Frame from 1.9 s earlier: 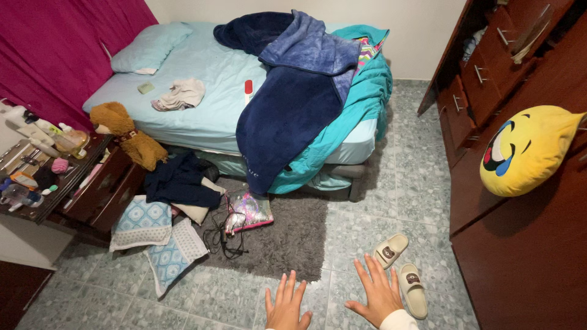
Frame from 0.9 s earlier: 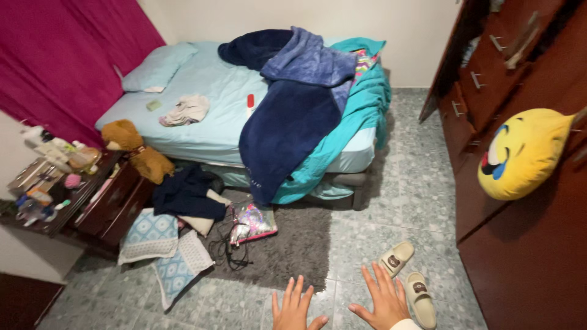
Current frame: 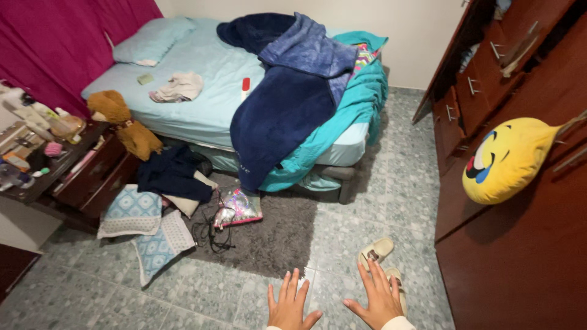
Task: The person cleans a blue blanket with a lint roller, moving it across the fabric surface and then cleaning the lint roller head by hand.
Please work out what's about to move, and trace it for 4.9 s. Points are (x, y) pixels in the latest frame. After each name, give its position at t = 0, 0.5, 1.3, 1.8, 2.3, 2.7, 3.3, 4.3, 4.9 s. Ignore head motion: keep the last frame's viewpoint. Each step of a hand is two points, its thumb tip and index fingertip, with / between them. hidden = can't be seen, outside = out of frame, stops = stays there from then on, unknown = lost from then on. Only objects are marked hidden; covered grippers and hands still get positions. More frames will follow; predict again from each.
red and white lint brush: (246, 87) (246, 87) (246, 87) (246, 87) (246, 87) (246, 87) (246, 87) (264, 76) (296, 86)
left hand: (320, 315)/(304, 282) (313, 306)/(301, 275) (246, 214)/(239, 195) (220, 155)/(212, 141) (241, 107)/(236, 93) (249, 89)/(246, 79) (249, 90)/(246, 87) (257, 72)/(257, 73) (250, 97)/(239, 94)
right hand: (346, 301)/(362, 264) (341, 297)/(354, 261) (262, 202)/(273, 176) (257, 159)/(268, 138) (251, 102)/(257, 84) (258, 83)/(264, 70) (261, 74)/(269, 65) (264, 78)/(263, 81) (296, 84)/(295, 87)

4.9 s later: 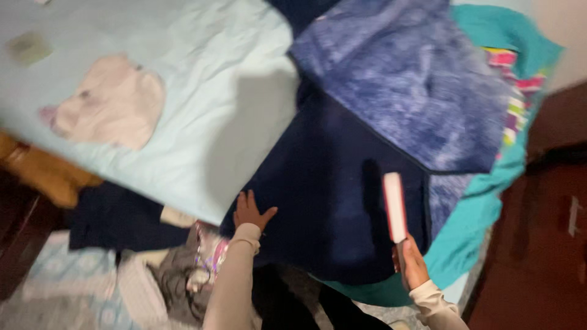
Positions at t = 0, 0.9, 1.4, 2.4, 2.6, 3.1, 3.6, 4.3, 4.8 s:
red and white lint brush: (396, 218) (393, 227) (388, 209) (414, 200) (303, 221) (430, 240) (369, 192) (389, 219) (379, 170)
navy blue fleece blanket: (371, 133) (372, 138) (371, 133) (388, 130) (388, 129) (382, 128) (387, 124) (386, 123) (393, 87)
left hand: (276, 209)/(248, 189) (290, 222)/(299, 205) (285, 221)/(296, 206) (285, 234)/(295, 220) (286, 233)/(291, 212) (284, 229)/(293, 209) (299, 233)/(308, 222) (288, 219)/(281, 203) (309, 77)/(296, 70)
right hand: (409, 243)/(399, 234) (381, 247)/(377, 248) (372, 230)/(385, 243) (402, 214)/(410, 228) (306, 253)/(327, 239) (434, 262)/(396, 270) (370, 215)/(383, 226) (393, 237)/(400, 241) (374, 178)/(365, 181)

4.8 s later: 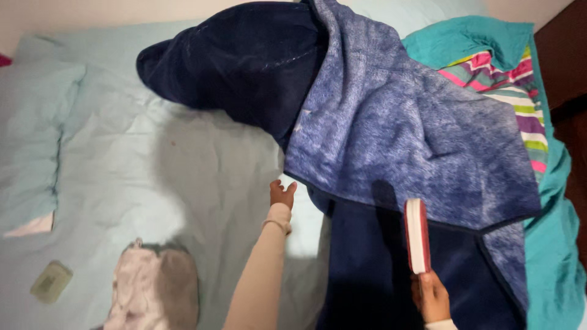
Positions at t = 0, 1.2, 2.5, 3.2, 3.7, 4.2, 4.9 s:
red and white lint brush: (418, 248) (325, 148) (348, 140) (485, 128) (472, 188) (340, 151) (453, 185)
navy blue fleece blanket: (385, 160) (336, 128) (360, 153) (337, 157) (347, 153) (357, 149) (341, 147)
left hand: (295, 185)/(278, 182) (318, 192)/(312, 189) (310, 208)/(303, 203) (290, 205)/(286, 200) (332, 213)/(324, 200) (301, 133)/(310, 132) (255, 124)/(269, 115)
right hand: (425, 274)/(413, 276) (342, 161)/(364, 153) (347, 158)/(374, 160) (496, 154)/(449, 174) (491, 210)/(436, 223) (350, 183)/(349, 184) (442, 199)/(456, 220)

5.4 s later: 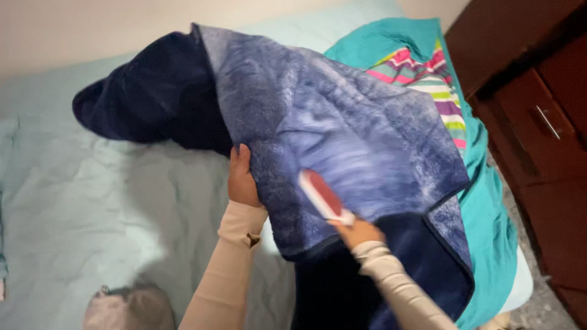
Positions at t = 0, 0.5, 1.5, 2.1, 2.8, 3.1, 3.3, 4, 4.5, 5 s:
red and white lint brush: (327, 202) (478, 198) (374, 225) (351, 225) (300, 278) (332, 284) (332, 282) (229, 301) (209, 323) outside
navy blue fleece blanket: (316, 170) (339, 149) (329, 139) (292, 137) (274, 194) (286, 199) (298, 191) (249, 236) (212, 261) (196, 265)
left hand: (245, 149)/(256, 137) (378, 3)/outside (296, 192)/(282, 193) (298, 225)/(296, 218) outside outside outside (110, 308)/(133, 292) outside outside
right hand: (338, 226)/(354, 224) (503, 223)/(454, 248) (397, 243)/(364, 262) (373, 246)/(340, 253) (328, 329)/outside (349, 317)/outside (353, 312)/outside outside outside outside

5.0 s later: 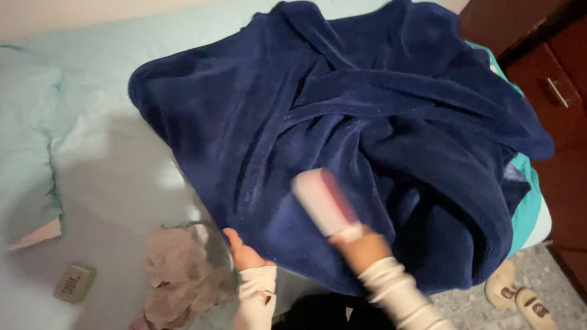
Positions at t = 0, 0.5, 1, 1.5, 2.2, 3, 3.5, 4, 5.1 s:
red and white lint brush: (331, 211) (342, 189) (367, 180) (361, 228) (349, 217) (372, 250) (323, 261) (321, 254) (370, 213)
navy blue fleece blanket: (353, 147) (356, 152) (369, 134) (365, 145) (376, 144) (371, 164) (374, 170) (381, 174) (358, 161)
left hand: (226, 228)/(243, 217) (221, 248)/(240, 235) (224, 241)/(240, 237) (226, 234)/(239, 229) (222, 232)/(232, 228) (224, 239)/(237, 235) (224, 238)/(244, 224) (239, 249)/(254, 234) (245, 266)/(246, 264)
right hand: (332, 246)/(349, 238) (338, 220)/(357, 217) (362, 204)/(381, 206) (329, 246)/(338, 236) (328, 252)/(336, 244) (379, 268)/(400, 263) (341, 292)/(349, 277) (341, 286)/(350, 277) (377, 223)/(386, 239)

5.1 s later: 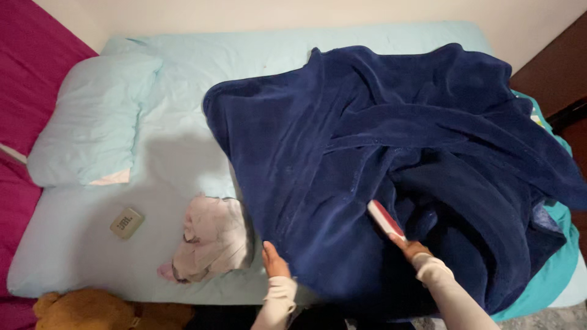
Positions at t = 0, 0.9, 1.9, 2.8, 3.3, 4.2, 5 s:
red and white lint brush: (388, 225) (407, 179) (347, 200) (286, 186) (342, 175) (359, 225) (362, 210)
navy blue fleece blanket: (385, 174) (382, 154) (354, 144) (389, 150) (400, 152) (414, 182) (411, 184)
left hand: (268, 244)/(268, 245) (278, 194)/(255, 196) (228, 194)/(240, 184) (241, 202)/(249, 195) (245, 193)/(250, 187) (249, 199)/(261, 187) (252, 204)/(269, 194)
right hand: (392, 234)/(400, 253) (424, 193)/(390, 208) (347, 207)/(358, 214) (299, 214)/(308, 208) (341, 204)/(349, 201) (362, 238)/(376, 244) (362, 238)/(368, 227)

